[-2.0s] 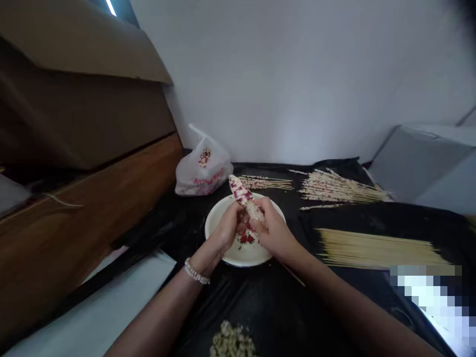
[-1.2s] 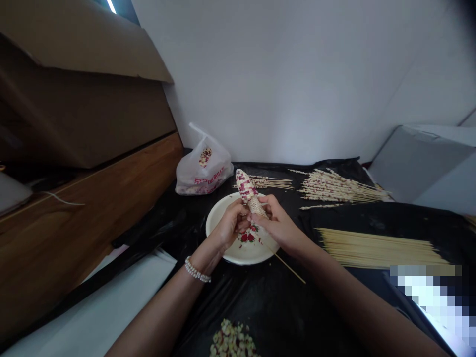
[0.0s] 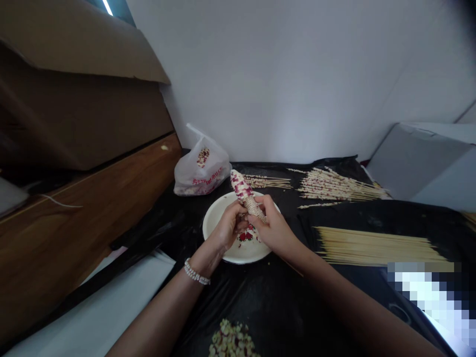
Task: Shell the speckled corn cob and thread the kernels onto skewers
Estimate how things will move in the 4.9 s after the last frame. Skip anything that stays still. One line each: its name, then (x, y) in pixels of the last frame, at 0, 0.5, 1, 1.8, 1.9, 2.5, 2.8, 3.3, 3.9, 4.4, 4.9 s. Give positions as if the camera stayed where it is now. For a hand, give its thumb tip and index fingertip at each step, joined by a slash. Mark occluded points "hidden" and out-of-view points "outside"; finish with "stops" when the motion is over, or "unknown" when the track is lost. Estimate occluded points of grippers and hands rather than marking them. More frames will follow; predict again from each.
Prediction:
left hand: (250, 212)/(249, 209) (249, 207)/(247, 216) (245, 202)/(245, 209) (248, 203)/(245, 212) (248, 208)/(244, 213) (249, 205)/(246, 212) (246, 206)/(245, 212) (247, 208)/(245, 215) (246, 202)/(246, 210) (247, 209)/(244, 215) (247, 204)/(245, 212)

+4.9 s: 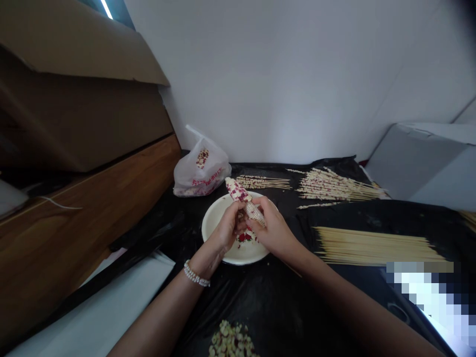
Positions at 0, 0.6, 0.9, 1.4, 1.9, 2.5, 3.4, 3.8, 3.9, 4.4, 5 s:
left hand: (247, 205)/(245, 213) (249, 216)/(243, 218) (246, 204)/(245, 214) (249, 218)/(244, 217) (246, 207)/(245, 217) (250, 217)/(247, 214) (252, 208)/(248, 214) (251, 212)/(246, 214) (250, 201)/(246, 212) (249, 203)/(246, 213) (249, 210)/(244, 213)
right hand: (252, 221)/(250, 206) (254, 224)/(248, 210) (255, 224)/(249, 209) (255, 225)/(249, 210) (256, 225)/(248, 210) (256, 227)/(248, 211) (251, 222)/(249, 195) stops

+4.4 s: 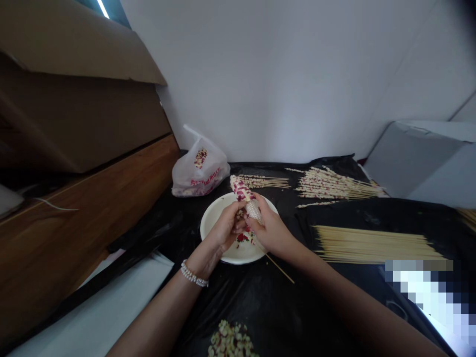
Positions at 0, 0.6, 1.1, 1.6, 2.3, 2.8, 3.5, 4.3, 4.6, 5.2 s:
left hand: (247, 203)/(244, 212) (247, 210)/(242, 213) (245, 206)/(242, 212) (246, 215)/(242, 213) (247, 213)/(241, 216) (247, 203)/(243, 213) (246, 210)/(240, 215) (248, 207)/(242, 215) (247, 217)/(244, 215) (247, 210)/(246, 214)

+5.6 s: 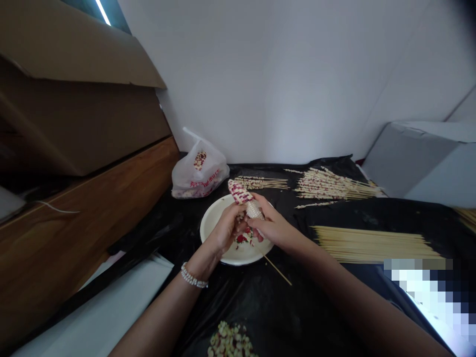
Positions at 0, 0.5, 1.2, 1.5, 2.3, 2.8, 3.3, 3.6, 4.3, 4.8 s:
left hand: (248, 208)/(246, 217) (244, 205)/(245, 214) (243, 210)/(243, 214) (242, 207)/(244, 212) (245, 209)/(241, 216) (246, 219)/(244, 214) (246, 207)/(245, 218) (247, 210)/(245, 219) (242, 207)/(245, 213) (242, 207)/(244, 210)

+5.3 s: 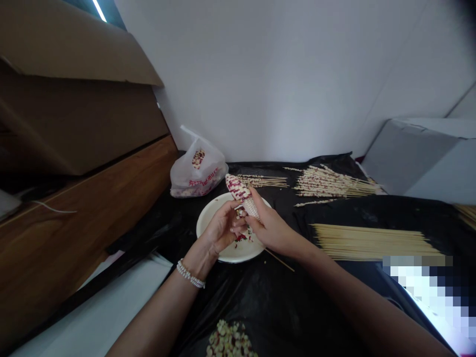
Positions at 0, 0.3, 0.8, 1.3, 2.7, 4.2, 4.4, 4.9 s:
left hand: (242, 204)/(242, 209) (241, 208)/(240, 211) (243, 215)/(239, 210) (241, 204)/(243, 210) (242, 202)/(242, 213) (242, 195)/(244, 214) (243, 197)/(243, 212) (242, 205)/(240, 211)

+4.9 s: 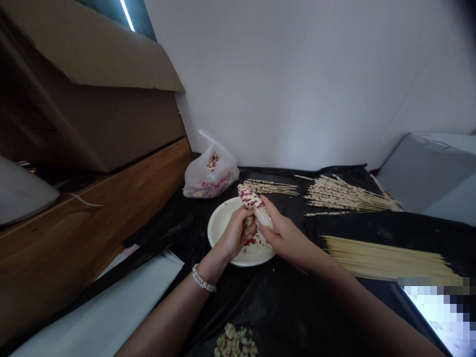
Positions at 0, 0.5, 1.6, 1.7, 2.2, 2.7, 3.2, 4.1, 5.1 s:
left hand: (257, 211)/(255, 217) (253, 211)/(255, 224) (259, 213)/(260, 225) (260, 214)/(261, 223) (261, 203)/(261, 215) (264, 207)/(264, 215) (265, 212)/(263, 213) (263, 223)/(260, 217) (261, 218)/(258, 218)
right hand: (262, 227)/(260, 196) (263, 230)/(258, 198) (265, 230)/(260, 200) (266, 231)/(260, 201) (267, 226)/(262, 197) (266, 233)/(261, 198) (264, 231)/(261, 198) (268, 236)/(261, 199) (268, 232)/(264, 199)

